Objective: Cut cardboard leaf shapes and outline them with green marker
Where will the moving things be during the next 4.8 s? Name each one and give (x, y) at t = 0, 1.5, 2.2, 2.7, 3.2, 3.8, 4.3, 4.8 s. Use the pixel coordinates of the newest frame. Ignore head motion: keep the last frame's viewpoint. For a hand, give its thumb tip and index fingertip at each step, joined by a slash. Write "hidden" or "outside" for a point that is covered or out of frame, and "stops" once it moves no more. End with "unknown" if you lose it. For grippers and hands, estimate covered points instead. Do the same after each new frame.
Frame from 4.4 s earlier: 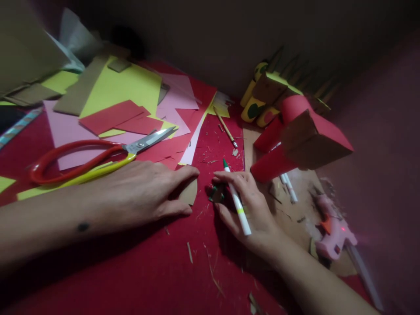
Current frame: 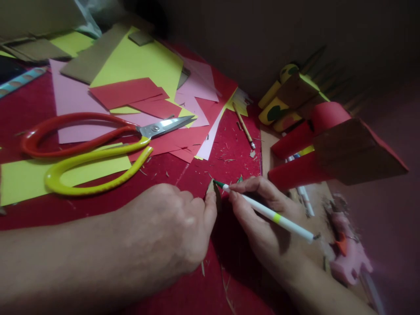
white marker with green tip: (264, 211) (269, 215) (264, 208) (267, 213) (273, 216) stops
right hand: (232, 191)/(231, 198) (237, 194)/(237, 202) (232, 192)/(232, 198) (237, 194)/(236, 199) (238, 196)/(237, 202) (238, 194)/(238, 200) (238, 196)/(238, 200) (238, 199)/(239, 205)

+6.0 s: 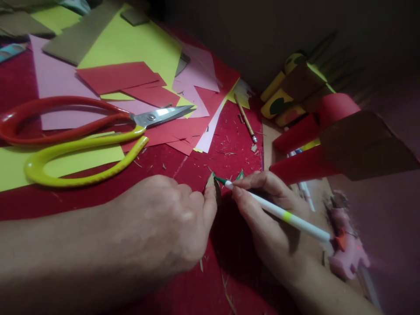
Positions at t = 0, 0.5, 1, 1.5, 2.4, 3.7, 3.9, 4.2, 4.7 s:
white marker with green tip: (273, 208) (278, 211) (278, 209) (276, 211) (278, 215) (284, 221) (288, 222) stops
right hand: (236, 189)/(236, 197) (240, 191)/(240, 199) (240, 189)/(241, 195) (239, 190)/(241, 196) (241, 192)/(240, 198) (246, 198)/(243, 208) stops

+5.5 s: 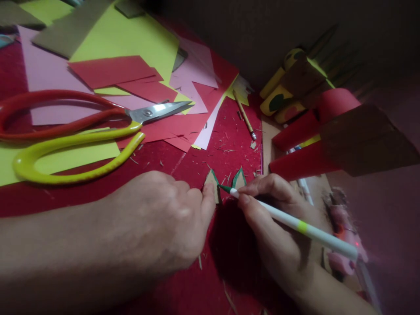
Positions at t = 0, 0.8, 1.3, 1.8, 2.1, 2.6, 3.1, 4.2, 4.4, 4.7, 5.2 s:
white marker with green tip: (287, 220) (285, 219) (282, 218) (281, 217) (281, 217) (290, 225) (296, 226) (295, 223) (297, 227) (293, 224) (298, 228)
right hand: (245, 195)/(244, 204) (243, 195)/(243, 204) (241, 195)/(242, 202) (242, 192)/(242, 200) (242, 194)/(242, 203) (248, 199)/(246, 211) (247, 198)/(246, 210) (247, 195)/(248, 207) (248, 200)/(250, 212) (245, 198)/(246, 210) (246, 201)/(251, 215)

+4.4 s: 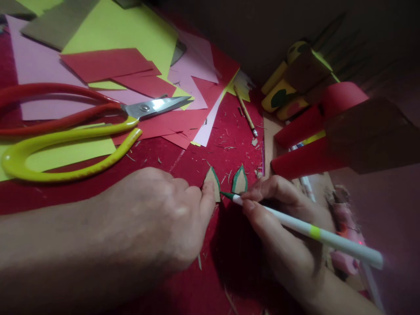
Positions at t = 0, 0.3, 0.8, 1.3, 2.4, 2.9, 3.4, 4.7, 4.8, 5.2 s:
white marker with green tip: (301, 227) (297, 224) (302, 228) (293, 220) (300, 224) (303, 225) (300, 223) (305, 229) (308, 231) (311, 230)
left hand: (179, 206)/(215, 189) (182, 206)/(216, 186) (181, 204)/(217, 182) (180, 202)/(216, 183) (186, 207)/(219, 184) (189, 207)/(218, 183) (182, 206)/(218, 186) (181, 205)/(216, 184) (182, 208)/(219, 185) (178, 207)/(220, 186)
right hand: (249, 198)/(251, 211) (246, 197)/(247, 209) (247, 199)/(252, 214) (244, 193)/(244, 201) (249, 196)/(250, 208) (250, 200)/(252, 213) (248, 197)/(251, 212) (246, 203)/(252, 218) (246, 205)/(251, 220) (249, 204)/(258, 219)

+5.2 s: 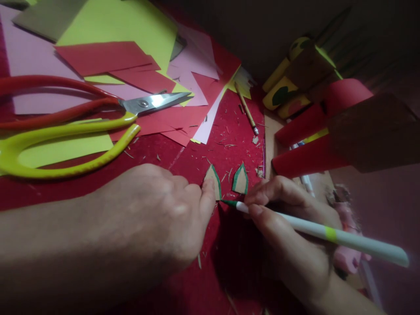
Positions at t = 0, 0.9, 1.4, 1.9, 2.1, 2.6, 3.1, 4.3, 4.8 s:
white marker with green tip: (314, 229) (316, 231) (313, 225) (315, 226) (305, 220) (316, 222) (302, 227) (286, 211) (286, 210)
left hand: (178, 205)/(220, 185) (181, 205)/(219, 179) (180, 206)/(219, 183) (181, 203)/(217, 181) (181, 204)/(217, 184) (177, 197)/(215, 182) (181, 200)/(217, 181) (179, 202)/(216, 184) (187, 198)/(218, 185)
right hand: (250, 202)/(259, 218) (251, 200)/(255, 215) (251, 196)/(257, 211) (252, 200)/(259, 213) (247, 194)/(253, 206) (246, 200)/(259, 209) (238, 200)/(245, 214) (232, 186)/(234, 191) (234, 185)/(236, 192)

